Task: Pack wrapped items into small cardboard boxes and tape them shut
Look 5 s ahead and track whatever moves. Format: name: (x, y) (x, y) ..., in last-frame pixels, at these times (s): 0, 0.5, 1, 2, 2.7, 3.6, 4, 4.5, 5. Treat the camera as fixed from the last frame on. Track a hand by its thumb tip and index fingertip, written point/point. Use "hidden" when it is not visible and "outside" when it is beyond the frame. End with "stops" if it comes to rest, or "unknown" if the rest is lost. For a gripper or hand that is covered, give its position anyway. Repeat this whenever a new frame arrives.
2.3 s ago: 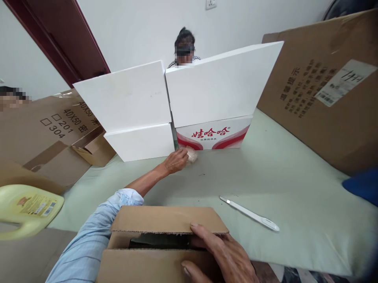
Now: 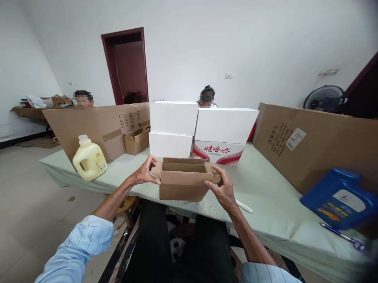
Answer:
small brown cardboard box: (184, 179) (186, 180) (187, 179) (278, 171) (263, 159) (251, 158) stops
bubble-wrapped bundle: (198, 162) (198, 162) (198, 162) (198, 162) (198, 162) (198, 162) (196, 161) (183, 181) (177, 189)
left hand: (162, 184)/(157, 163) (164, 183)/(158, 162) (166, 180)/(158, 160) (161, 175)/(159, 168) (168, 192)/(166, 192) (168, 190)/(167, 192) (168, 190)/(167, 192) (178, 182)/(174, 178) (173, 198)/(169, 183)
right hand: (204, 180)/(210, 166) (206, 177)/(216, 166) (199, 189)/(199, 176) (274, 195)/(280, 211) (259, 172)/(264, 175) (231, 171)/(233, 171) (195, 162)/(199, 160) (191, 189)/(189, 174) (184, 203)/(193, 183)

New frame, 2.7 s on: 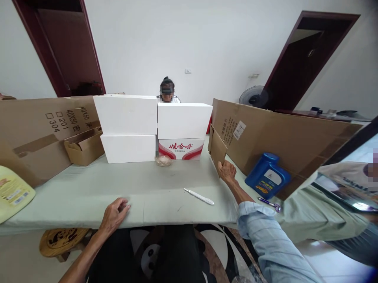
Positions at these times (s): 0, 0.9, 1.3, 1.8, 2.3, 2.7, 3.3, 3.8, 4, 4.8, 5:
small brown cardboard box: (217, 150) (208, 150) stops
bubble-wrapped bundle: (163, 161) (163, 161) (161, 159) (146, 187) (131, 210) (128, 228) (117, 234) (106, 262) (104, 276) outside outside
left hand: (129, 205)/(128, 205) (129, 203)/(129, 205) (129, 202)/(129, 205) (138, 194)/(136, 186) (124, 225)/(122, 202) (118, 234)/(122, 208) (104, 246)/(116, 210) outside/(120, 209) outside/(125, 217) outside/(112, 262) outside/(112, 274)
right hand: (215, 162)/(219, 164) (193, 165)/(195, 164) (160, 161)/(164, 158) (156, 194)/(152, 178) (140, 226)/(151, 194) (137, 231)/(144, 201) (136, 224)/(142, 232) (135, 237)/(134, 250) (135, 243)/(130, 250) (131, 263)/(144, 281) (134, 266)/(145, 274)

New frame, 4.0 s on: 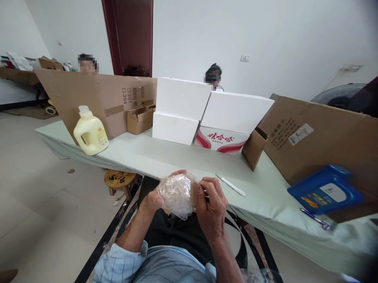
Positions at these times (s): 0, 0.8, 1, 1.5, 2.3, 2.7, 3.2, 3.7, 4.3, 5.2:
bubble-wrapped bundle: (177, 194) (181, 204) (182, 204) (183, 205) (181, 192) (187, 196) (191, 205) (194, 194) (195, 190) (197, 201)
left hand: (164, 202)/(184, 171) (165, 214)/(188, 186) (169, 218)/(192, 190) (171, 214)/(196, 190) (174, 194)/(188, 171) (180, 207)/(188, 170) (195, 215)/(196, 181) (195, 204)/(186, 173) (192, 196)/(192, 175) (203, 217)/(200, 181)
right hand: (198, 185)/(193, 188) (202, 190)/(204, 207) (202, 193)/(203, 205) (201, 193)/(193, 191) (200, 196)/(194, 188) (207, 195)/(200, 188) (207, 196)/(200, 190) (216, 186)/(211, 176) (210, 191)/(209, 181) (212, 191)/(211, 192)

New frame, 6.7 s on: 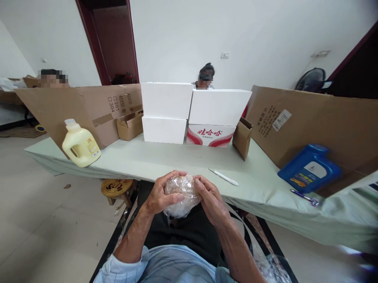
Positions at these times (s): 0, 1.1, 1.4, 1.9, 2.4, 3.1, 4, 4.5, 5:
bubble-wrapped bundle: (181, 195) (182, 184) (183, 185) (181, 179) (183, 182) (178, 187) (182, 191) (177, 178) (179, 180)
left hand: (184, 197)/(185, 175) (171, 174)/(172, 162) (175, 171)/(174, 165) (170, 165)/(168, 161) (171, 168)/(170, 164) (184, 199)/(180, 162) (188, 189)/(185, 179) (172, 171)/(170, 174) (172, 172)/(170, 175)
right hand: (196, 178)/(190, 186) (202, 180)/(199, 191) (198, 180)/(196, 188) (195, 187)/(188, 185) (198, 185)/(198, 187) (190, 194)/(191, 188) (188, 180)/(188, 184) (199, 179)/(195, 177) (198, 178)/(196, 182)

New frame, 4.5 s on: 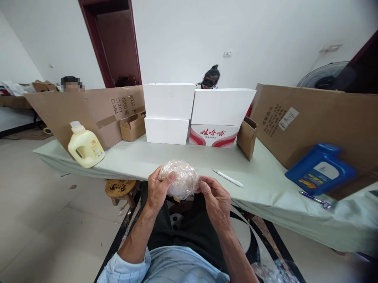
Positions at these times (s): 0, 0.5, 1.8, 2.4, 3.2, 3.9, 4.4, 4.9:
left hand: (175, 172)/(173, 176) (175, 174)/(173, 177) (175, 173)/(179, 179) (175, 173)/(171, 164) (173, 173)/(169, 163) (175, 173)/(168, 163) (180, 176)/(173, 160) (177, 170)/(172, 169)
right hand: (202, 180)/(198, 179) (201, 179)/(199, 183) (201, 177)/(199, 185) (207, 173)/(200, 168) (199, 179)/(197, 187) (197, 183)/(193, 185) (195, 179)/(194, 187) (188, 173)/(185, 180)

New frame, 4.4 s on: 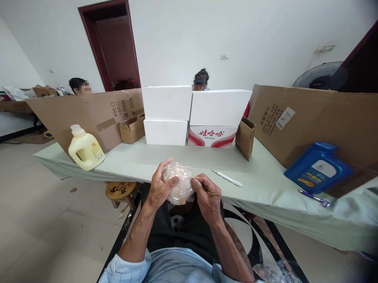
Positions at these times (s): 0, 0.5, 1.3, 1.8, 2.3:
bubble-wrapped bundle: (178, 183) (175, 180) (179, 171) (188, 163) (195, 147)
left hand: (178, 176)/(171, 161) (175, 170)/(170, 170) (179, 165)/(172, 165) (178, 164)/(173, 158) (170, 168)/(171, 165)
right hand: (193, 178)/(192, 187) (186, 173)/(184, 180) (186, 168)/(184, 176) (190, 160)/(193, 161) (195, 144)/(201, 144)

